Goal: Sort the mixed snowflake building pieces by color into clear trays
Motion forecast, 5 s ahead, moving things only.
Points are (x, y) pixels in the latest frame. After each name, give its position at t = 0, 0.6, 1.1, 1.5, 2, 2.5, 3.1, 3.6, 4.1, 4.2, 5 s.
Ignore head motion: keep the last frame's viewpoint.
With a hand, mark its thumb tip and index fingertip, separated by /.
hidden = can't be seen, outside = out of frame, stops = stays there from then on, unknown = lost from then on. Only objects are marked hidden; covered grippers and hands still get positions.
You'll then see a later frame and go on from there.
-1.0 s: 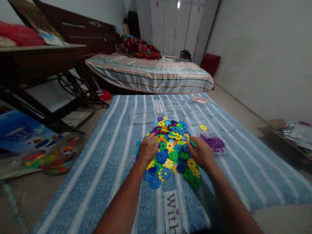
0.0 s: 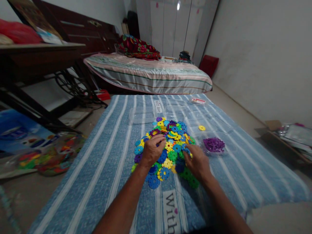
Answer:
large purple snowflake piece: (159, 142) (160, 141) (159, 141) (158, 141) (158, 142) (158, 141) (176, 143) (210, 136) (216, 140) (216, 140) hidden
purple snowflake piece: hidden hidden hidden hidden hidden hidden hidden hidden (155, 133) (155, 133) (164, 142)
left hand: (164, 140)/(167, 140) (164, 139)/(166, 141) (164, 139)/(166, 140) (164, 138)/(165, 140) (164, 139)/(165, 140) (164, 138)/(165, 139) (170, 143)/(171, 145) (160, 137)/(161, 137) (158, 142)/(159, 138) (158, 142)/(159, 138) (166, 143)/(167, 143)
right hand: (187, 151)/(185, 147) (213, 141)/(210, 137) (217, 140)/(214, 139) (215, 154)/(212, 154) (215, 151)/(213, 154) (213, 152)/(210, 154) (187, 151)/(186, 146) (212, 140)/(211, 139) (194, 159)/(191, 161) (188, 162)/(185, 165) (187, 160)/(184, 156)

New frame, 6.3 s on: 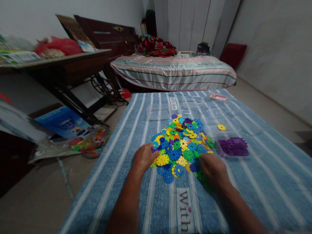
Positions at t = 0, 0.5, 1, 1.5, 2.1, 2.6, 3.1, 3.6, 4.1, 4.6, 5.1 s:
violet snowflake piece: (155, 151) (155, 149) (198, 150) (228, 148) (228, 148) (228, 148) (228, 148) hidden hidden hidden hidden
small violet snowflake piece: hidden hidden hidden hidden (162, 141) (167, 142) (167, 138) (232, 149) (232, 149) hidden hidden
left hand: (157, 152)/(155, 153) (158, 151)/(155, 151) (202, 145)/(201, 145) (188, 136)/(187, 139) (166, 142)/(167, 142) (166, 145)/(170, 143) (171, 138)/(166, 140) (204, 125)/(203, 125) (176, 144)/(174, 145) (175, 139)/(177, 138) (177, 136)/(179, 137)
right hand: (202, 159)/(200, 163) (200, 156)/(198, 160) (200, 154)/(197, 156) (200, 154)/(197, 158) (194, 138)/(193, 143) (191, 141)/(190, 144) (191, 141)/(190, 145) (190, 141)/(188, 142) (191, 141)/(190, 144) stops

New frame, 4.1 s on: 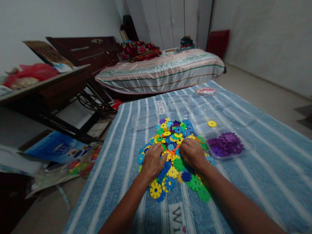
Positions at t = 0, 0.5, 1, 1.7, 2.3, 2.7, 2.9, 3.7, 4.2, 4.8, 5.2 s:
purple snowflake piece: hidden hidden (164, 140) (171, 142) hidden hidden hidden hidden hidden hidden hidden
left hand: (166, 154)/(165, 155) (165, 149)/(168, 147) (166, 145)/(169, 145) (170, 137)/(169, 142) (174, 150)/(175, 147) (163, 157)/(163, 155) (165, 153)/(165, 149) (170, 147)/(172, 148) (163, 141)/(164, 138) (157, 140)/(158, 140) (154, 144)/(156, 138)

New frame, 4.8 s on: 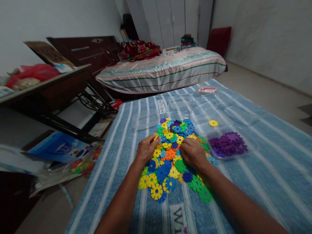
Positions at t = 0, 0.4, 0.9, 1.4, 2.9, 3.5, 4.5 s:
left hand: (158, 140)/(159, 139) (155, 143)/(156, 138) (155, 149)/(157, 142) (153, 147)/(157, 145) (158, 150)/(158, 147) (160, 152)/(159, 153) (203, 132)/(206, 135)

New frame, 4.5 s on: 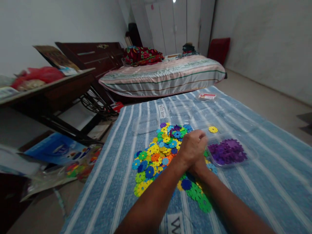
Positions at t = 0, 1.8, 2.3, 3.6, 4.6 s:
left hand: (203, 138)/(206, 141) (212, 141)/(211, 138) (180, 135)/(180, 134) (170, 130)/(173, 130) (171, 124)/(171, 125)

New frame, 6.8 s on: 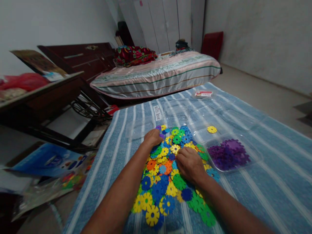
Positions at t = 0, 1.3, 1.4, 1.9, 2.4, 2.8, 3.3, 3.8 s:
light purple snowflake piece: (160, 134) (245, 157) stops
left hand: (162, 140)/(160, 138) (173, 125)/(175, 127) (169, 125)/(171, 126) (161, 134)/(161, 130) (160, 134)/(162, 133) (161, 132)/(163, 133) (192, 136)/(194, 136) (171, 137)/(174, 138)

